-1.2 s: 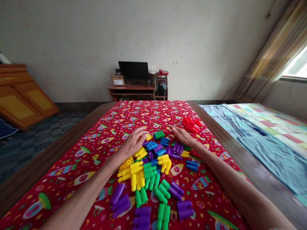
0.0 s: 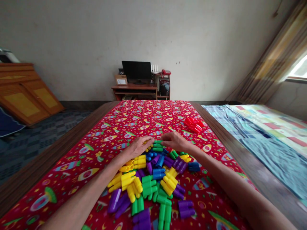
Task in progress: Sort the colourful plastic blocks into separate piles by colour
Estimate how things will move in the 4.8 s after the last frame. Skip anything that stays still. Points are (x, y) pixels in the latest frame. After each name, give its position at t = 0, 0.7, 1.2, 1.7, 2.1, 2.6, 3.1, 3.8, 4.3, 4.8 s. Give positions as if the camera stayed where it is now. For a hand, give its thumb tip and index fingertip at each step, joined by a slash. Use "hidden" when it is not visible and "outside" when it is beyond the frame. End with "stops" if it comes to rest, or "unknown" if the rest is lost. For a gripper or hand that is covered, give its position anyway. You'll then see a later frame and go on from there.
green plastic block: (158, 146) (179, 123) stops
green plastic block: (187, 149) (187, 149) (180, 150) (176, 135) (175, 128) stops
red plastic block: hidden hidden hidden hidden hidden hidden hidden hidden (212, 119) (204, 119)
left hand: (155, 140)/(155, 144) (150, 150)/(156, 139) (153, 143)/(158, 141) (155, 146)/(160, 145) stops
right hand: (162, 143)/(162, 144) (175, 134)/(174, 137) (176, 150)/(171, 150) unknown

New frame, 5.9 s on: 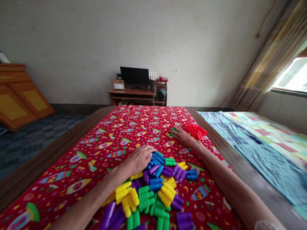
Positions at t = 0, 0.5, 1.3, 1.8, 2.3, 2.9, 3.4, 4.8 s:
green plastic block: hidden hidden (138, 172) hidden hidden (138, 166) (145, 148) (171, 129)
green plastic block: (145, 195) (145, 195) (145, 195) (145, 195) (145, 195) (145, 195) (145, 195) (148, 186)
left hand: (151, 153)/(157, 152) (151, 153)/(158, 152) (139, 146)/(141, 141) (138, 158)/(138, 160) (138, 174)/(137, 170) (137, 168)/(136, 164) (145, 146)/(141, 145) (150, 178)/(158, 169)

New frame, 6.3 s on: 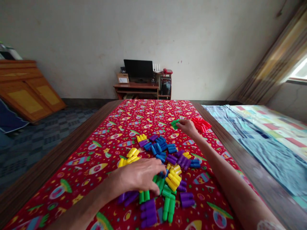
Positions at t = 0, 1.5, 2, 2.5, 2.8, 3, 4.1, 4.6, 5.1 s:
green plastic block: (158, 183) (149, 143) (168, 124) (179, 124) hidden hidden hidden hidden hidden
green plastic block: (168, 192) (168, 192) (168, 192) (168, 192) (168, 192) (168, 192) (162, 149) (175, 123) (174, 125)
green plastic block: (169, 209) (169, 209) (169, 209) (169, 209) (169, 209) (169, 209) (158, 160) (159, 171) (160, 149)
yellow plastic block: (173, 180) (173, 180) (173, 180) (173, 180) (173, 180) (173, 180) (180, 155) stops
left hand: (158, 182)/(164, 172) (150, 137)/(149, 132) (159, 141)/(161, 136) (160, 153)/(160, 153) (161, 156)/(162, 157) (164, 185)/(168, 175) (156, 150)/(158, 150) (160, 177)/(163, 167) (160, 151)/(160, 147)
right hand: (176, 124)/(176, 127) (164, 137)/(165, 141) (172, 125)/(174, 132) (183, 122)/(183, 128) (183, 121)/(179, 119) (178, 122)/(173, 122) (165, 150)/(159, 148) (178, 123)/(175, 123) (174, 124)/(172, 127)

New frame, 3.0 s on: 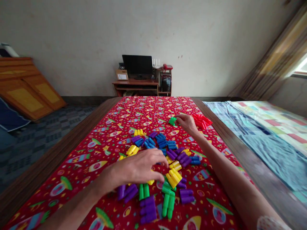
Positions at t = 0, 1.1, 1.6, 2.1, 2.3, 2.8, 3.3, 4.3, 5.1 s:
green plastic block: (168, 188) (161, 147) (175, 120) (173, 122) (174, 122) hidden hidden hidden hidden
green plastic block: (168, 205) (158, 158) (159, 168) (160, 146) (155, 139) (182, 120) hidden hidden hidden
green plastic block: hidden hidden hidden hidden hidden (128, 168) (128, 168) (128, 168) (156, 137)
yellow plastic block: (174, 178) (179, 153) stops
left hand: (163, 182)/(167, 173) (155, 147)/(157, 147) (160, 174)/(163, 164) (160, 148)/(159, 144) (156, 141)/(154, 134) (137, 155)/(140, 153) (135, 159)/(140, 154) (121, 173)/(132, 159) (155, 138)/(155, 137)
right hand: (177, 119)/(173, 119) (165, 148)/(158, 146) (178, 120)/(175, 121) (174, 121)/(172, 124) (159, 141)/(159, 144) (182, 121)/(184, 126) (166, 127)/(171, 134) (164, 131)/(169, 136) (159, 138)/(157, 139)

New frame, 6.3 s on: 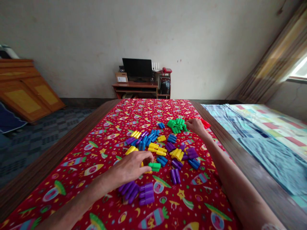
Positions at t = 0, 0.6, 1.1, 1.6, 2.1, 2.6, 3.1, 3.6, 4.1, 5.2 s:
yellow plastic block: (136, 134) (136, 134) (136, 134) (136, 134) (136, 134) (136, 134) (136, 134) (142, 140) hidden hidden
green plastic block: (154, 167) (168, 123) hidden hidden hidden hidden hidden hidden hidden hidden
blue plastic block: hidden hidden hidden hidden hidden hidden hidden (160, 137) (173, 130) (210, 139)
left hand: (149, 167)/(150, 164) (145, 145)/(148, 140) (201, 190)/(206, 176) (171, 155)/(170, 150) (133, 131)/(137, 127) (162, 128)/(164, 128) (128, 133)/(133, 128) (140, 139)/(146, 135) (155, 142)/(157, 134) (155, 132)/(155, 128)
right hand: (187, 122)/(187, 129) (170, 128)/(170, 129) (182, 124)/(185, 127) (177, 122)/(179, 129) (154, 140)/(150, 136) (157, 136)/(155, 141) (160, 134)/(153, 133) (160, 139)/(157, 133) (177, 130)/(175, 131) (208, 137)/(208, 135)

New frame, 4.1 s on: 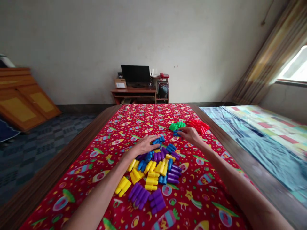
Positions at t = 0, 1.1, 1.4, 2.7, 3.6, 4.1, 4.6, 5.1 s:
blue plastic block: (177, 133) (211, 139) (213, 140) hidden hidden hidden hidden hidden
blue plastic block: (159, 141) (159, 135) (170, 144) hidden hidden hidden hidden hidden
blue plastic block: hidden hidden hidden (198, 138) (208, 140) hidden hidden hidden
blue plastic block: (171, 148) (171, 148) (171, 148) (171, 148) (174, 151) (206, 139) (212, 138) hidden
blue plastic block: hidden hidden hidden hidden hidden (147, 152) (157, 143) (201, 137)
left hand: (159, 145)/(160, 137) (159, 136)/(158, 132) (169, 146)/(172, 140) (170, 151)/(173, 145) (163, 151)/(168, 148) (145, 155)/(152, 148) (157, 145)/(161, 139) (159, 148)/(163, 142)
right hand: (179, 133)/(177, 134) (209, 138)/(209, 136) (174, 148)/(172, 145) (200, 135)/(198, 136) (176, 153)/(174, 151) (207, 137)/(206, 139) (189, 141)/(187, 143) (200, 139)/(201, 141)

